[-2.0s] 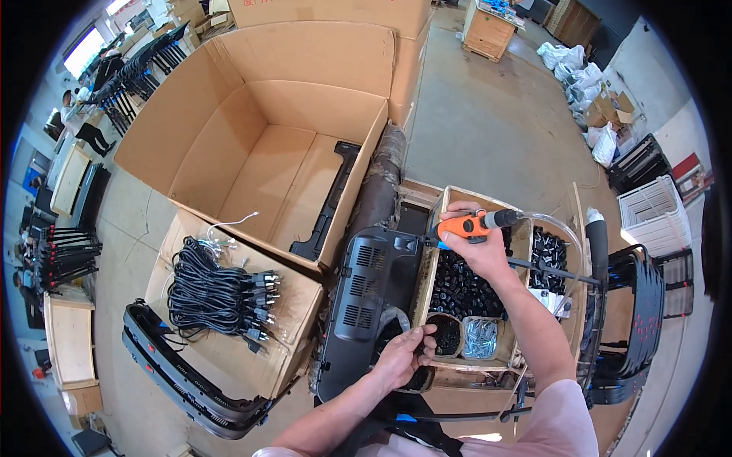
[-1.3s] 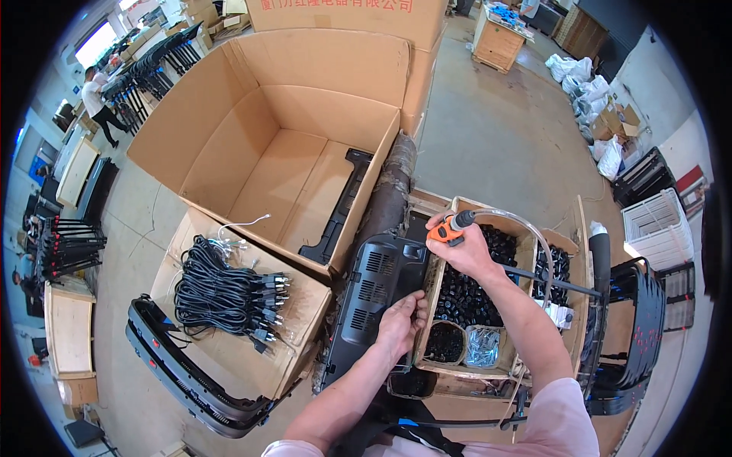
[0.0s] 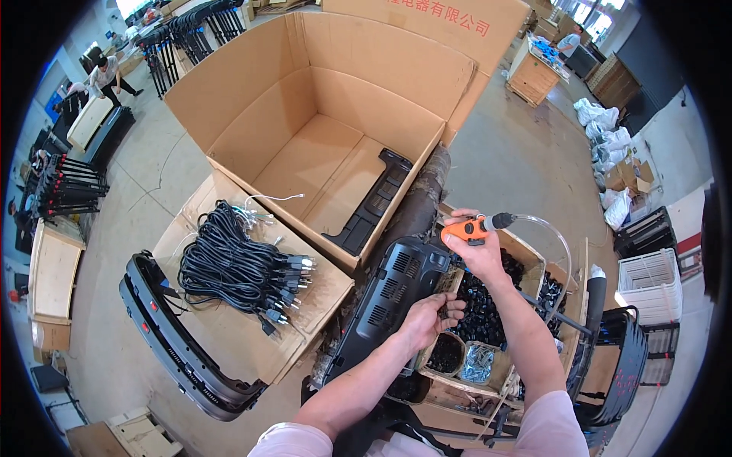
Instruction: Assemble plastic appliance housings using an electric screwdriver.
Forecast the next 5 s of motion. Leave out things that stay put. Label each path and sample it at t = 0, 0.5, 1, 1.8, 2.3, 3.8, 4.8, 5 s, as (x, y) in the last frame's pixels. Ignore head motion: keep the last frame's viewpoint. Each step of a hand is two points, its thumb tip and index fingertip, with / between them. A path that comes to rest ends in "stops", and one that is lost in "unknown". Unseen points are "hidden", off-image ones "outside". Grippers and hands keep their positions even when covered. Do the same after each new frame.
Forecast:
orange electric screwdriver: (470, 230) (457, 225) (469, 261) (448, 258) (418, 233) (525, 450) (525, 377) (517, 355)
left hand: (442, 294)/(454, 295) (430, 291)/(438, 294) (398, 265)/(408, 267) (391, 269)/(405, 268) (408, 321)/(420, 322) (425, 381)/(418, 384) (453, 298)/(458, 289) (452, 300)/(457, 291)
right hand: (446, 238)/(454, 215) (436, 238)/(440, 223) (442, 272)/(448, 243) (420, 269)/(427, 239) (393, 251)/(398, 232) (517, 446)/(537, 432) (518, 373)/(527, 361) (509, 351)/(519, 340)

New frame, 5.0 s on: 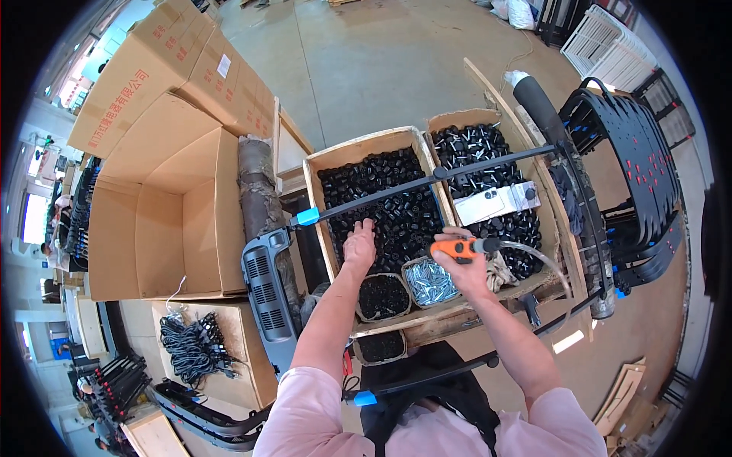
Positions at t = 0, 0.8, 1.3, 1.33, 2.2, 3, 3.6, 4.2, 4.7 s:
orange electric screwdriver: (459, 248) (425, 239) stops
small black plastic caps: hidden (361, 243) (361, 301) (361, 303) (362, 331) hidden hidden (298, 358) hidden
left hand: (370, 237)/(368, 226) (362, 241)/(358, 232) (351, 294)/(357, 288) (353, 295)/(359, 289) (357, 329)/(367, 326) (322, 380)/(329, 373) (298, 388)/(307, 379) (295, 364)/(304, 354) (302, 344)/(313, 342)
right hand: (435, 255)/(444, 232) (435, 276)/(436, 273) (436, 273)/(435, 269) (434, 271)/(434, 268) (366, 329)/(368, 323) (292, 364)/(288, 351) (290, 364)/(284, 352) (285, 351)/(286, 344) (296, 360)/(291, 352)

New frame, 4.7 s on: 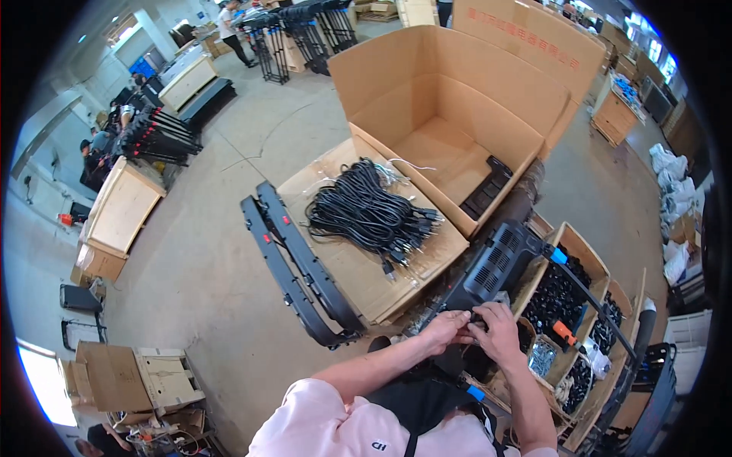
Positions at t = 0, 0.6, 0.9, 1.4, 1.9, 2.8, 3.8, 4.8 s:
left hand: (469, 313)/(476, 320) (470, 326)/(479, 333) (467, 326)/(475, 332) (465, 331)/(473, 336) (489, 351)/(492, 356) (514, 315)/(523, 322) (484, 336)/(487, 340) (488, 343)/(491, 344)
right hand: (477, 321)/(480, 313) (493, 251)/(495, 240) (489, 247)/(492, 236) (524, 300)/(525, 299) (508, 341)/(509, 334) (527, 337)/(525, 328) (506, 345)/(504, 340) (528, 384)/(526, 381)

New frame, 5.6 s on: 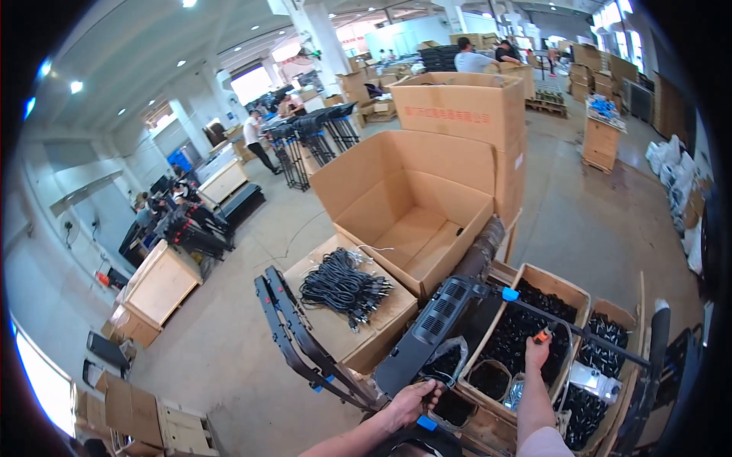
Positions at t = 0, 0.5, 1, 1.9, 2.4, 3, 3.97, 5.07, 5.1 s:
orange electric screwdriver: (541, 337) (551, 357) (504, 353) (481, 321) (462, 286) (457, 278) (447, 269) (449, 290) (449, 291)
left hand: (432, 382)/(441, 387) (456, 351)/(463, 356) (475, 337)/(479, 343) (458, 322)/(467, 323) (449, 312)/(459, 312) (452, 320)/(461, 321) (443, 316)/(449, 319) (443, 325)/(450, 326) (443, 327)/(449, 329)
right hand: (531, 339)/(547, 332) (539, 354)/(553, 342) (493, 354)/(512, 338) (472, 328)/(491, 312) (454, 293)/(468, 277) (451, 287)/(462, 271) (443, 281)/(451, 267) (443, 299)/(455, 283) (443, 299)/(455, 283)

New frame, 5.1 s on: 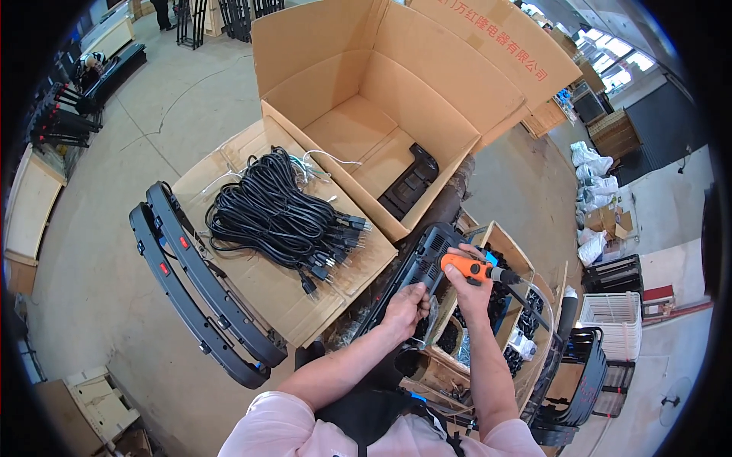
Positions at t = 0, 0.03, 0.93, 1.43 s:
orange electric screwdriver: (469, 267) (468, 267) (475, 300) (463, 345)
left hand: (421, 283)/(428, 286) (420, 286)/(427, 288) (397, 308)/(409, 311) (394, 313)/(407, 314)
right hand: (449, 269)/(462, 249) (448, 268)/(461, 247) (453, 304)/(467, 276) (442, 349)/(457, 322)

